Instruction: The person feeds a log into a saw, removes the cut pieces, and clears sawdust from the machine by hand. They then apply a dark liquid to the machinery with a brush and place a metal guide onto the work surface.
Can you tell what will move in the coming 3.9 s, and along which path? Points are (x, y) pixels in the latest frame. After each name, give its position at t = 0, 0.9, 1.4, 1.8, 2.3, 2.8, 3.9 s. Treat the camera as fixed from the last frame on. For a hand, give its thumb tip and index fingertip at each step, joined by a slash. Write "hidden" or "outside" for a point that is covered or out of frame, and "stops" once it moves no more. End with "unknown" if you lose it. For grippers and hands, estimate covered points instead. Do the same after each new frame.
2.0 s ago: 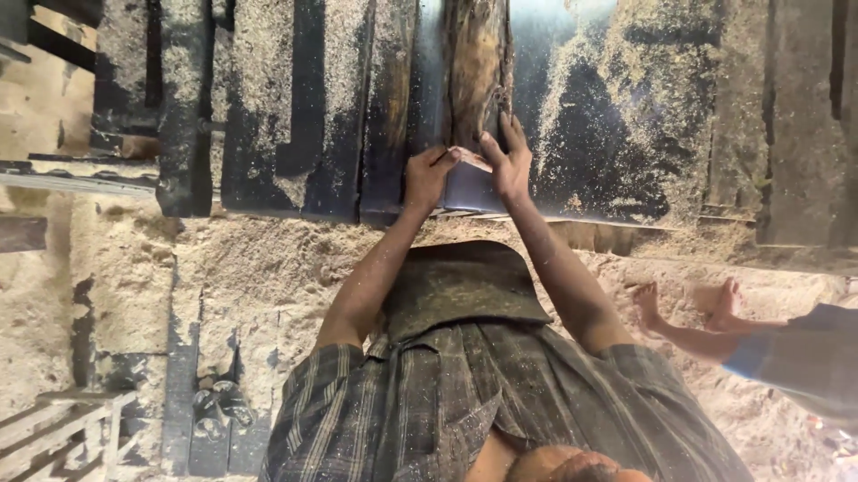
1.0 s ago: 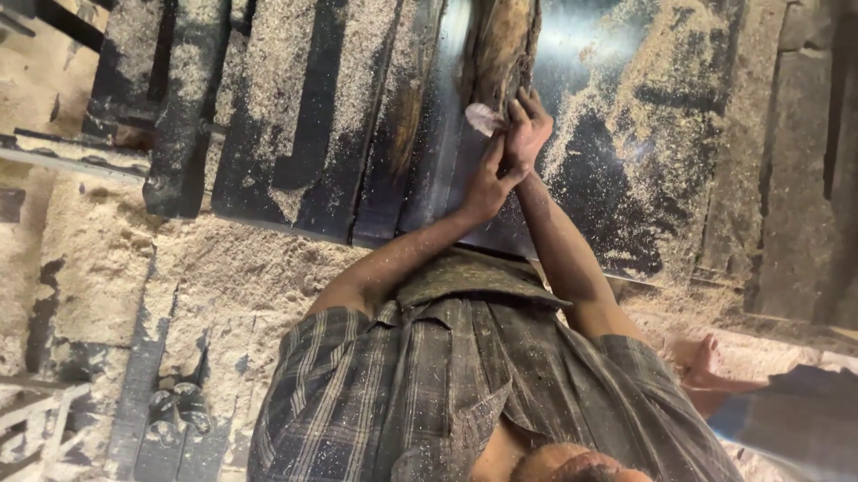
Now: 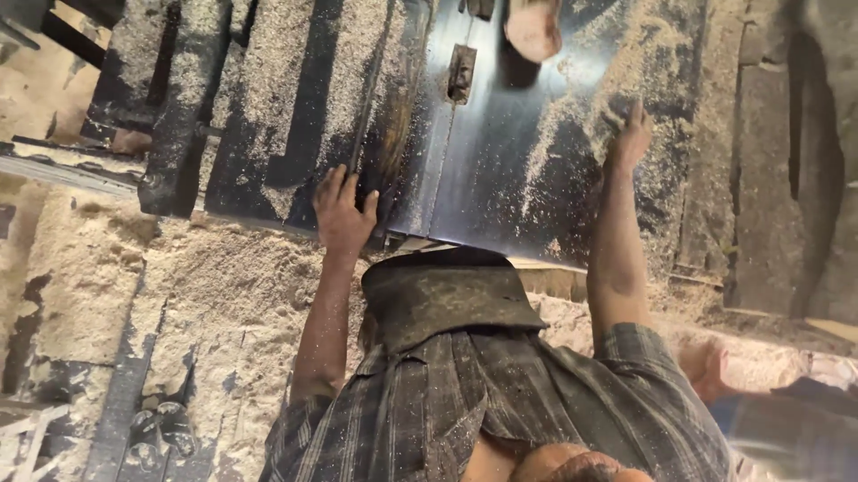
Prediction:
bark-covered log: (532, 27) (465, 254) (437, 268) (447, 254) (450, 210) (448, 167) (460, 113)
left hand: (374, 194)/(353, 176) (438, 344)/(437, 325) (412, 363)/(414, 344) (420, 364)/(419, 343) (432, 335)/(401, 296) (430, 272)/(401, 239) (390, 134)/(393, 117)
right hand: (641, 105)/(634, 103) (432, 396)/(490, 327) (417, 420)/(465, 344) (418, 418)/(476, 345) (424, 379)/(474, 309) (426, 312)/(474, 247) (462, 141)/(495, 95)

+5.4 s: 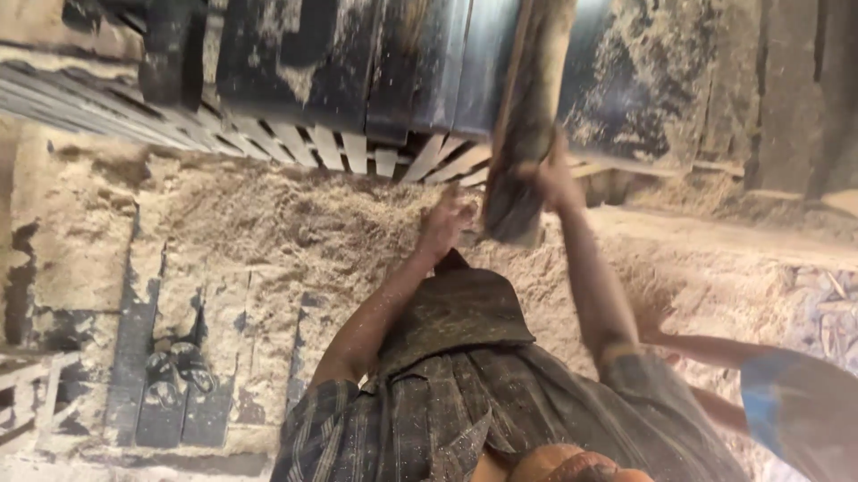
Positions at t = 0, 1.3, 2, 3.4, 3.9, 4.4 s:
bark-covered log: (528, 114) (462, 65) (460, 63) outside stops
left hand: (475, 206)/(456, 182) (461, 252)/(412, 176) (463, 182)/(415, 98) (268, 99)/(227, 48) (250, 107)/(237, 68) (282, 112)/(274, 77)
right hand: (516, 170)/(560, 118) (437, 197)/(485, 139) (442, 120)/(472, 66) unknown

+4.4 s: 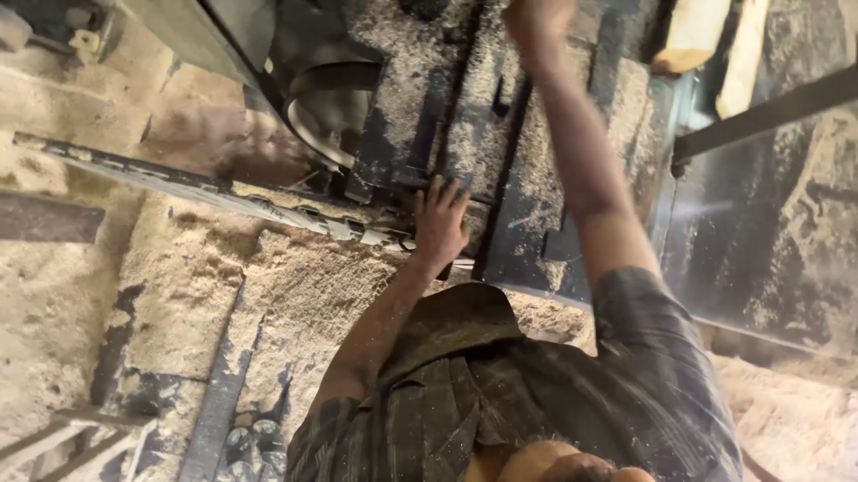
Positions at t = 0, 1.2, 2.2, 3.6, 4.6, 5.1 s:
dark oil brush: hidden (698, 205) (697, 292) (768, 277) (681, 198) (737, 180)
left hand: (469, 222)/(469, 193) (432, 208)/(423, 190) (486, 217)/(468, 192) (455, 136)/(442, 137) (619, 226)/(603, 218) (468, 138)/(459, 140)
right hand: (514, 13)/outside (695, 249)/(704, 239) (678, 320)/(667, 322) (747, 303)/(747, 301) (667, 212)/(656, 214) (712, 207)/(715, 206)

